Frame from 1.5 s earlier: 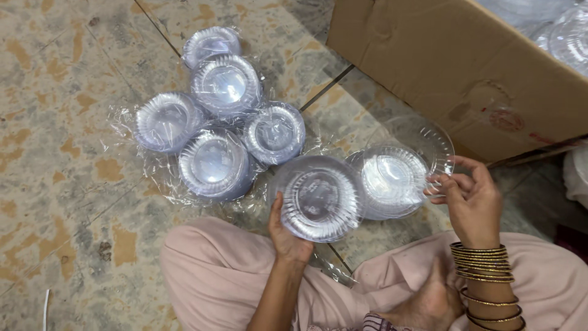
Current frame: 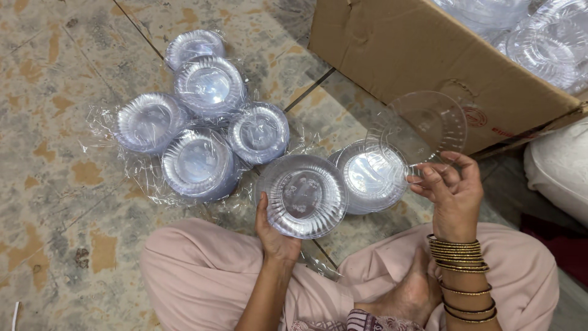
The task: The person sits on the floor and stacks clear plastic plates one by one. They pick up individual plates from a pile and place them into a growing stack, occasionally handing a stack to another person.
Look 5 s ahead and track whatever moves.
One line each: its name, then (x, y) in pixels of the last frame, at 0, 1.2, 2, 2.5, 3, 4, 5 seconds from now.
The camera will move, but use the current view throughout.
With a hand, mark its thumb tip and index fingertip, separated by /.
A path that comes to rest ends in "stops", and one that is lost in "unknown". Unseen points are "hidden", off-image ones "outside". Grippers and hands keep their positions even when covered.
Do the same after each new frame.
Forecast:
thin stack of clear plastic plates: (303, 196) (321, 198) (321, 199) (310, 196) (331, 202) (291, 194) (323, 201)
clear plastic plate: hidden hidden (419, 129) (411, 148) hidden hidden hidden
left hand: (262, 196)/(281, 180) (285, 196)/(300, 185) (288, 197)/(303, 187) (277, 198)/(293, 185) (298, 198)/(311, 187) (262, 199)/(271, 187) (293, 197)/(306, 188)
right hand: (430, 170)/(446, 155) (385, 182)/(389, 167) (422, 174)/(438, 157) (432, 170)/(427, 164) (371, 188)/(370, 178) (477, 182)/(486, 180) (362, 196)/(366, 180)

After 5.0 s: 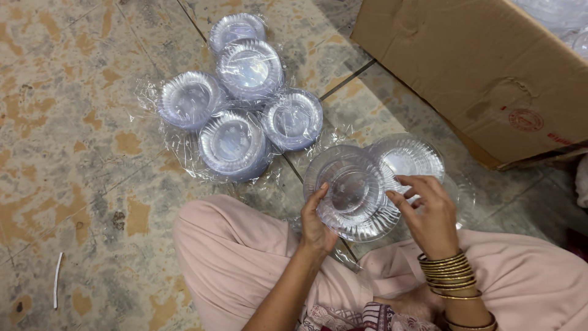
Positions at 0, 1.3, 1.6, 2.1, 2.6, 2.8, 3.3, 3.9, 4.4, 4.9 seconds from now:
thick stack of clear plastic plates: (405, 167) (405, 167) (405, 167) (405, 167) (405, 167) (405, 167) (405, 167) (396, 166) (384, 164) (388, 175)
thin stack of clear plastic plates: (351, 193) (329, 184) (319, 184) (433, 213) (560, 217) (544, 214) (517, 216) stops
clear plastic plate: hidden (445, 173) (413, 165) hidden hidden hidden hidden hidden hidden hidden
left hand: (322, 186)/(335, 178) (300, 183)/(315, 172) (286, 182)/(301, 171) (359, 185)/(378, 184) (434, 218)/(403, 225) (433, 219)/(418, 217) (389, 192)/(382, 191) (366, 134)/(338, 141) (334, 135)/(357, 126) (355, 145)/(368, 144)
right hand: (393, 192)/(400, 176) (471, 173)/(476, 168) (451, 173)/(465, 156) (459, 192)/(430, 177) (545, 200)/(558, 198) (534, 200)/(555, 196) (514, 176)/(536, 175) (388, 161)/(404, 134) (388, 175)/(401, 137) (396, 177)/(404, 145)

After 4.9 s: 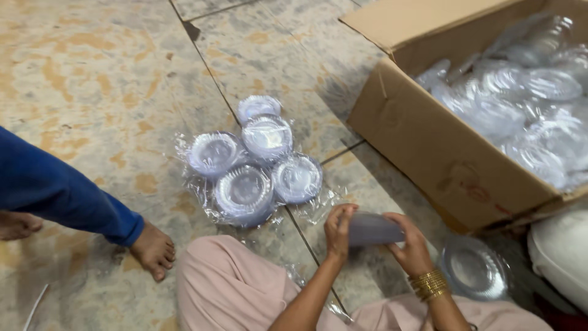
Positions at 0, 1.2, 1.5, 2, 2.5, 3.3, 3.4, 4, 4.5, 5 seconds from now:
thick stack of clear plastic plates: (375, 233) (377, 228) (384, 236) (403, 242) stops
clear plastic bag: (308, 287) (308, 287) (308, 287) (308, 287) (298, 267) (312, 253) (316, 251) (341, 233) (356, 204) (352, 205)
left hand: (347, 205)/(358, 206) (344, 203)/(355, 199) (372, 209)/(358, 191) (261, 227)/(263, 224) (282, 229)/(277, 221) (304, 218)/(302, 225) (306, 224)/(300, 228) (302, 232)/(294, 228) (310, 226)/(315, 227) (305, 218)/(308, 219)
right hand: (382, 238)/(388, 209) (377, 236)/(393, 213) (383, 232)/(403, 217) (402, 234)/(436, 216) (307, 254)/(306, 257) (316, 244)/(326, 224) (326, 234)/(332, 226) (377, 219)/(369, 230) (407, 217)/(398, 229) (405, 217)/(397, 229)

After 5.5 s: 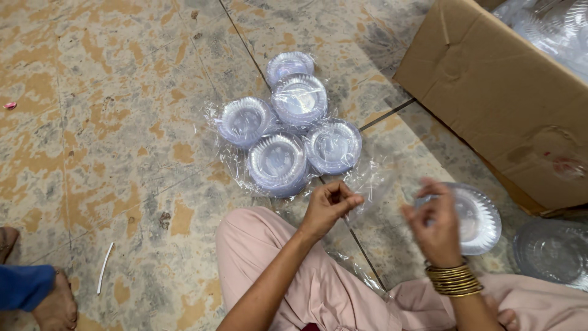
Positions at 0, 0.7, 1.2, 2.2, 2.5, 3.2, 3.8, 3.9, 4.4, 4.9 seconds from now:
thick stack of clear plastic plates: (461, 219) (457, 215) (434, 204) (410, 207) (463, 199) (417, 252) (424, 249) (435, 247) (435, 260) (433, 236)
clear plastic bag: (377, 198) (354, 203) (366, 227) (361, 221) (375, 209) (402, 196) (388, 190) (393, 187) (391, 196) (420, 210)
left hand: (358, 200)/(350, 203) (367, 198)/(370, 192) (389, 178)/(399, 183) (379, 170)/(373, 172) (360, 186)/(357, 171) (381, 188)/(378, 184) (361, 192)/(376, 185) (369, 194)/(379, 182) (384, 230)/(420, 194) (383, 240)/(426, 218)
right hand: (400, 210)/(422, 182) (467, 205)/(505, 176) (441, 206)/(457, 181) (422, 212)/(424, 177) (471, 186)/(481, 175) (425, 238)/(412, 214) (433, 236)/(423, 209) (445, 234)/(436, 205) (440, 241)/(423, 213) (439, 224)/(443, 205)

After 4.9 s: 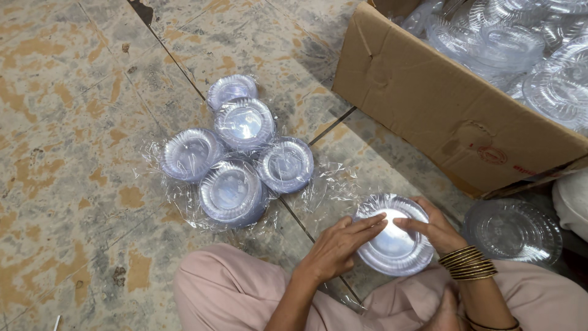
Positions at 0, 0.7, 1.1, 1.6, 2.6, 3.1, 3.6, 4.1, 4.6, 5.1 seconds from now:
thick stack of clear plastic plates: (394, 234) (388, 236) (397, 218) (401, 217) (364, 218) (364, 235) (365, 214) (372, 201) (381, 192) (373, 191)
clear plastic bag: (372, 216) (361, 210) (382, 207) (389, 211) (357, 216) (358, 230) (364, 214) (367, 197) (377, 194) (373, 195)
left hand: (347, 250)/(382, 221) (332, 216)/(323, 218) (355, 232)/(351, 231) (365, 242)/(362, 244) (363, 212)/(344, 208) (355, 212)/(351, 209) (320, 187)/(310, 174) (326, 194)/(328, 208) (385, 239)/(362, 234) (399, 252)/(384, 252)
right hand: (397, 222)/(399, 202) (397, 223)/(396, 198) (408, 208)/(408, 189) (411, 207)/(415, 187) (373, 224)/(382, 189) (366, 243)/(361, 213) (383, 210)/(380, 195) (383, 209)/(386, 189) (396, 198)/(389, 189) (387, 202)/(397, 183)

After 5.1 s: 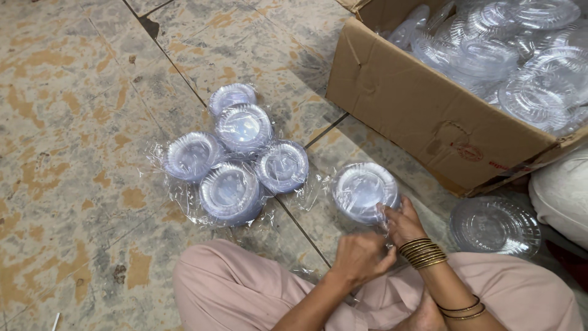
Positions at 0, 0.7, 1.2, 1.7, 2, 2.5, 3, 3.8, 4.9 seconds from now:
thick stack of clear plastic plates: (366, 193) (349, 207) (354, 208) (355, 208) (356, 207) (361, 191) (275, 163) stops
thin stack of clear plastic plates: (494, 228) (494, 228) (494, 228) (494, 228) (494, 228) (494, 228) (494, 228) (494, 228) (366, 203)
clear plastic bag: (366, 196) (349, 207) (358, 209) (359, 207) (362, 206) (369, 187) (280, 162) stops
left hand: (390, 249)/(376, 250) (376, 219)/(373, 221) (403, 267)/(399, 245) (339, 210)/(329, 197) (344, 211)/(322, 201) (318, 175)/(335, 181) (271, 198)/(284, 188) (267, 197)/(271, 195) (347, 205)/(360, 197)
right hand: (378, 201)/(387, 185) (361, 212)/(377, 187) (387, 195)/(403, 179) (391, 184)/(386, 193) (387, 192)/(385, 198) (412, 168)/(400, 173) (303, 149)/(301, 152) (324, 276)/(321, 271) (390, 212)/(398, 191)

